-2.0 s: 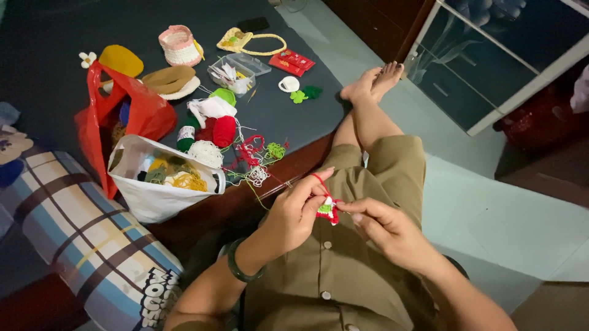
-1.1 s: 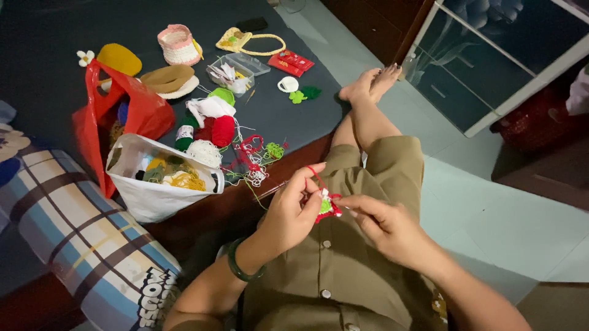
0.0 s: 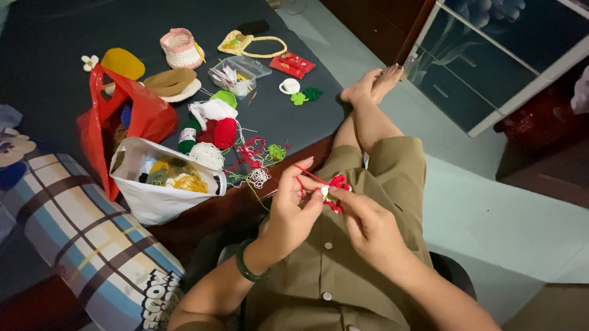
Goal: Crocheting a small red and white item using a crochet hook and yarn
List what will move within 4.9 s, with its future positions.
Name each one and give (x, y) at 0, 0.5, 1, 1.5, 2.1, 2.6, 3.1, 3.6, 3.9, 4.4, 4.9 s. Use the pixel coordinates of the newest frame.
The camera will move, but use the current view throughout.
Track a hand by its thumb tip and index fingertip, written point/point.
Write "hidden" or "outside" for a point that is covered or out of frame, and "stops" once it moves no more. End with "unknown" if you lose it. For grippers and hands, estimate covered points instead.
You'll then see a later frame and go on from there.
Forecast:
small red, white and green crochet piece: (333, 193) (338, 195) (332, 198) (330, 203) (331, 215) (334, 208) (329, 209) (322, 214) (321, 221) (322, 220) (328, 221)
crochet hook with yellow handle: hidden (338, 206) (343, 207) (347, 208) (347, 213) (347, 210) (351, 207) (351, 215) (352, 224) (353, 222) (350, 228)
left hand: (321, 194)/(312, 159) (326, 199)/(308, 163) (319, 198)/(310, 158) (317, 199)/(325, 168) (333, 207)/(334, 172) (332, 202)/(338, 170) (328, 203)/(326, 164) (322, 211)/(336, 179) (319, 218)/(342, 193) (318, 219)/(343, 195) (325, 220)/(347, 204)
right hand: (349, 211)/(330, 192) (344, 210)/(336, 199) (356, 212)/(338, 197) (352, 214)/(340, 199) (356, 218)/(334, 202) (351, 213)/(333, 196) (348, 215)/(360, 191) (357, 223)/(366, 199) (355, 233)/(361, 212) (357, 233)/(365, 212) (360, 229)/(352, 221)

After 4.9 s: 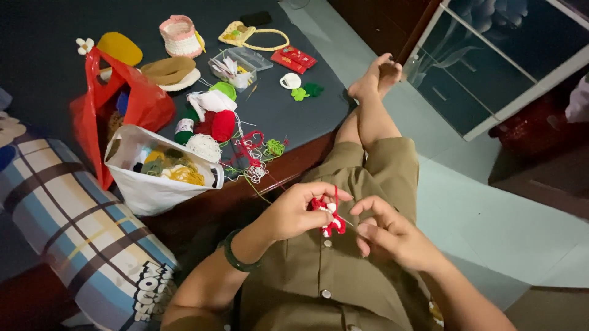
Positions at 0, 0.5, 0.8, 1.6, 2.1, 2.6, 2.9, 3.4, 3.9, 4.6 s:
small red, white and green crochet piece: (329, 218) (329, 218) (334, 212) (332, 197) (332, 201) (330, 202) (330, 198) (330, 195) (332, 198) (331, 200)
crochet hook with yellow handle: (352, 225) (351, 225) (356, 216) (345, 207) (347, 210) (348, 217) (347, 215) (345, 213) (346, 209) (346, 216)
left hand: (327, 216)/(349, 201) (339, 208)/(338, 211) (339, 204)/(339, 199) (324, 201)/(333, 184) (320, 204)/(334, 187) (319, 199)/(334, 193) (319, 198)/(334, 190) (319, 196)/(333, 183) (319, 196)/(330, 179) (329, 211)/(334, 183)
right hand: (362, 226)/(353, 219) (360, 226)/(356, 222) (363, 220)/(350, 197) (350, 210)/(331, 194) (356, 213)/(337, 199) (362, 223)/(336, 208) (358, 218)/(335, 202) (352, 215)/(333, 201) (352, 210)/(333, 202) (352, 221)/(335, 204)

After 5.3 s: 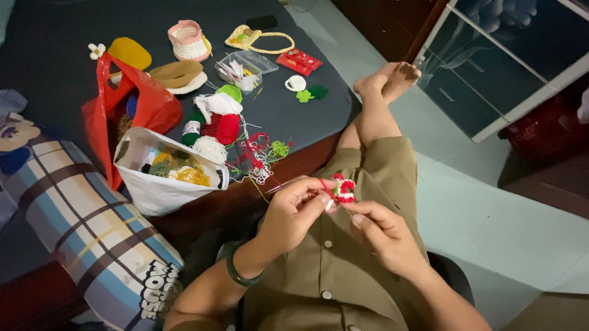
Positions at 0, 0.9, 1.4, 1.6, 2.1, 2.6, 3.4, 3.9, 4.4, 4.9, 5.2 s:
small red, white and green crochet piece: (340, 192) (341, 202) (335, 206) (336, 206) (333, 203) (333, 206) (335, 197) (344, 194) (338, 195) (340, 208) (339, 211)
left hand: (325, 196)/(334, 187) (331, 207)/(339, 186) (322, 207)/(333, 198) (321, 207)/(334, 199) (319, 206)/(335, 196) (318, 208)/(330, 199) (323, 202)/(331, 195) (334, 203)/(336, 185) (320, 199)/(333, 188) (333, 205)/(341, 195) (332, 207)/(344, 194)

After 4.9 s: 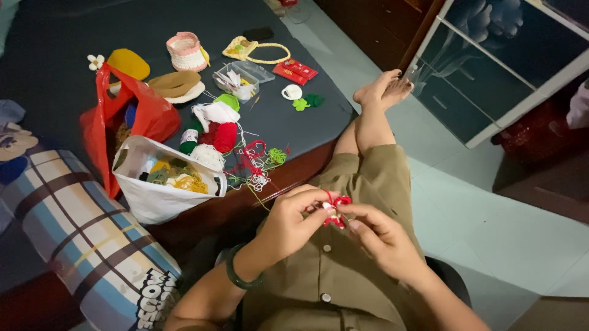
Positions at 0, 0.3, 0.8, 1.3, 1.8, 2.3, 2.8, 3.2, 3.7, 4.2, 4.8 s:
small red, white and green crochet piece: (336, 211) (335, 215) (337, 212) (332, 219) (329, 224) (339, 224) (339, 227) (337, 227) (332, 219) (332, 212) (333, 211)
left hand: (328, 209)/(336, 199) (327, 212)/(340, 198) (331, 209)/(335, 188) (325, 210)/(336, 202) (322, 214)/(342, 205) (333, 220)/(338, 219) (338, 215)/(347, 205) (335, 221)/(331, 229) (325, 212)/(322, 218) (324, 209)/(326, 212) (323, 208)/(329, 210)
right hand: (355, 224)/(338, 211) (351, 223)/(335, 209) (350, 220)/(357, 200) (357, 228)/(368, 203) (360, 234)/(367, 208) (356, 223)/(340, 206) (359, 226)/(342, 214) (359, 226)/(342, 216) (364, 231)/(340, 219) (360, 227)/(337, 216) (357, 225)/(340, 215)

